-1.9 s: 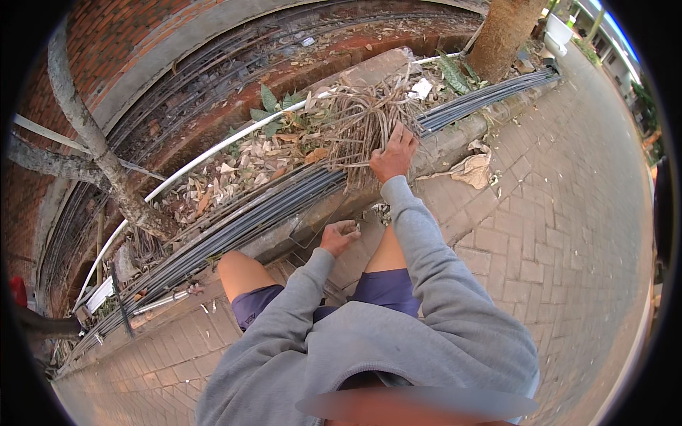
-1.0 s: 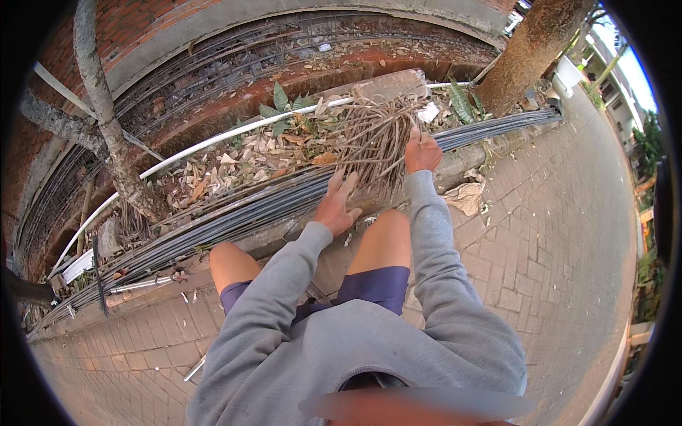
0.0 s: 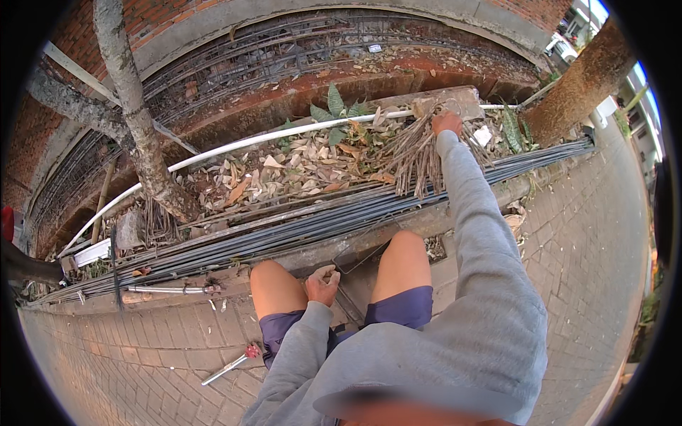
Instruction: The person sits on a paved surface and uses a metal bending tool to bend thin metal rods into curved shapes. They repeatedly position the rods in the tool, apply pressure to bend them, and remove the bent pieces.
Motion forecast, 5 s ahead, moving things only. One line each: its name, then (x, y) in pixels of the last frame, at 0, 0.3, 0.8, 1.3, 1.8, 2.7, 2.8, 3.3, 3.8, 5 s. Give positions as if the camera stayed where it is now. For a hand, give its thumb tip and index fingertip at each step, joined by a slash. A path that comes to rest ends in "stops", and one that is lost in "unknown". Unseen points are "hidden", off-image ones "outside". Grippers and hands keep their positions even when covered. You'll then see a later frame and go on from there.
bent thin metal rod: hidden (438, 95) (485, 33) (296, 207) (215, 253) (219, 287) (221, 283) (217, 268) stops
chrome bending wrench with red head: (232, 365) (232, 365) (232, 365) (232, 365) (232, 365) (232, 365) (232, 365) (227, 368) (230, 360) (332, 315)
left hand: (337, 275)/(332, 267) (337, 277)/(333, 269) (343, 251)/(338, 241) (327, 271)/(339, 278) (274, 275)/(275, 275) (259, 315)/(260, 313) (258, 320)/(259, 318) (252, 342)/(244, 348) (241, 348)/(246, 348) (341, 336)/(340, 327)
right hand: (438, 115)/(442, 115) (463, 83)/(466, 90) (512, 53)/(511, 65) (333, 197)/(339, 210) (284, 232)/(285, 230) (293, 291)/(295, 294) (294, 292)/(296, 294) (300, 260)/(295, 252) (336, 289)/(332, 282) (326, 262)/(337, 253)

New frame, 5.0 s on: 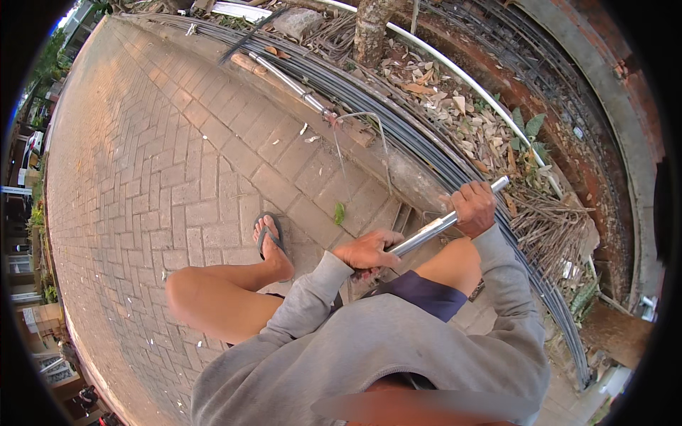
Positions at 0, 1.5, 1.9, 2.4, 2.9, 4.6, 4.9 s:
bent thin metal rod: (360, 114) (353, 122) (355, 123) (356, 123) (353, 121) (362, 132) (365, 127)
chrome bending wrench with red head: (428, 232) (435, 188) (419, 192) (407, 189) (386, 156) (347, 181) (349, 170)
left hand: (394, 256)/(396, 250) (316, 164)/(320, 162) (315, 163)/(317, 158) (317, 164)/(318, 159) (319, 165)/(320, 158) (295, 151)/(304, 154) (299, 153)/(306, 160)
right hand: (445, 199)/(460, 203) (440, 231)/(453, 240) (426, 219)/(432, 233) (418, 223)/(422, 235) (402, 192)/(413, 200) (357, 207)/(373, 228) (359, 208)/(375, 230)

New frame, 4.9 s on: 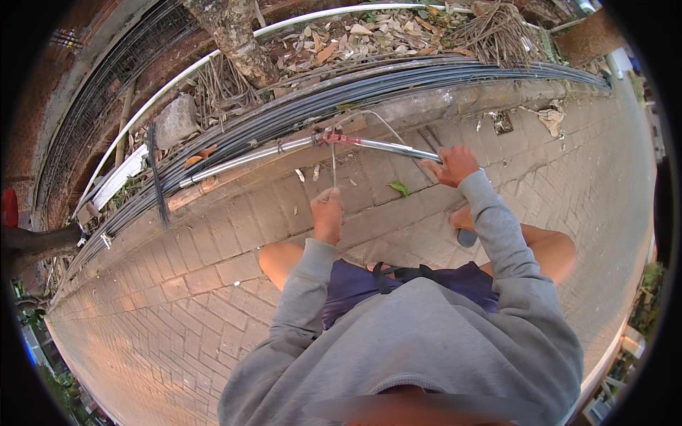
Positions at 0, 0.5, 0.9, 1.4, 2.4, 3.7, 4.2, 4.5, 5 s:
bent thin metal rod: (360, 112) (360, 98) (362, 97) (360, 98) (366, 102) (357, 103) stops
chrome bending wrench with red head: (396, 149) (404, 109) (458, 110) (390, 140) (402, 151) (400, 156) (403, 156) (396, 168) (394, 163)
left hand: (335, 190)/(342, 188) (359, 186)/(367, 185) (357, 183)/(366, 183) (354, 186)/(365, 185) (337, 194)/(346, 197) (332, 198)/(339, 211) (331, 197)/(336, 208) (321, 197)/(324, 208) (323, 195)/(326, 208)
right hand: (424, 164)/(445, 164) (431, 114)/(450, 101) (478, 147)/(489, 159) (423, 151)/(438, 147) (424, 164)/(444, 162) (426, 171)/(444, 169) (425, 170)/(444, 170) (418, 185)/(438, 189) (419, 184)/(438, 183)

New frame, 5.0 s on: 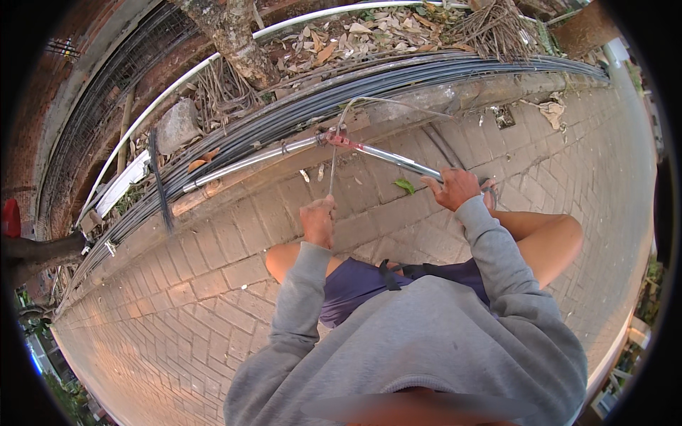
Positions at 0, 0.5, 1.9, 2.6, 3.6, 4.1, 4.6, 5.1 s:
bent thin metal rod: (357, 99) (352, 100) (344, 98) (352, 89) (317, 87) (331, 83) (334, 109) (350, 140)
chrome bending wrench with red head: (400, 161) (403, 160) (410, 118) (396, 159) (406, 125) (407, 150) (407, 159) (407, 159)
left hand: (329, 195)/(333, 208) (335, 202)/(340, 214) (329, 180)/(331, 192) (328, 180)/(331, 193) (345, 202)/(353, 213) (385, 185)/(396, 196) (437, 151)/(440, 146) (453, 149)/(449, 144)
right hand: (425, 181)/(444, 179) (430, 177)/(449, 176) (439, 159)/(455, 157) (427, 180)/(444, 181) (436, 167)/(450, 173) (406, 165)/(413, 165) (402, 142)/(409, 139) (423, 152)/(423, 148)

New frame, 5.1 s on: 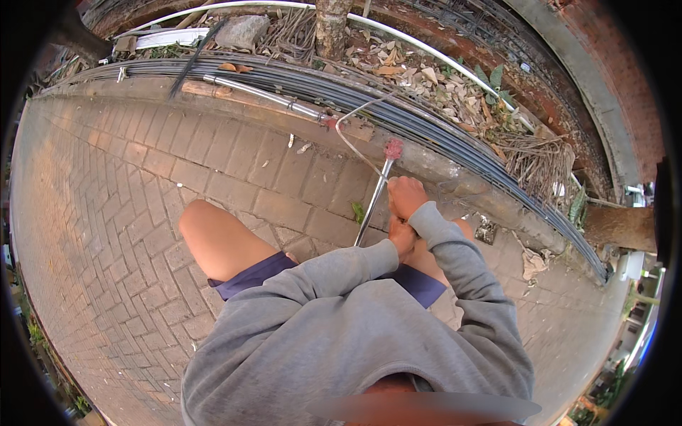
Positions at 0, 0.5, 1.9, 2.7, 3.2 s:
bent thin metal rod: (344, 138) (341, 139) (341, 145) (342, 145) (323, 144)
chrome bending wrench with red head: (376, 192) (376, 192) (398, 146) (393, 132) (374, 168)
left hand: (418, 210)/(418, 205) (411, 205)/(419, 204) (394, 215)/(399, 223) (389, 217)/(394, 224) (299, 230)/(300, 242)
right hand: (392, 194)/(394, 191) (380, 186)/(388, 188) (405, 156)/(413, 152) (416, 145)/(432, 140) (397, 198)/(415, 203)

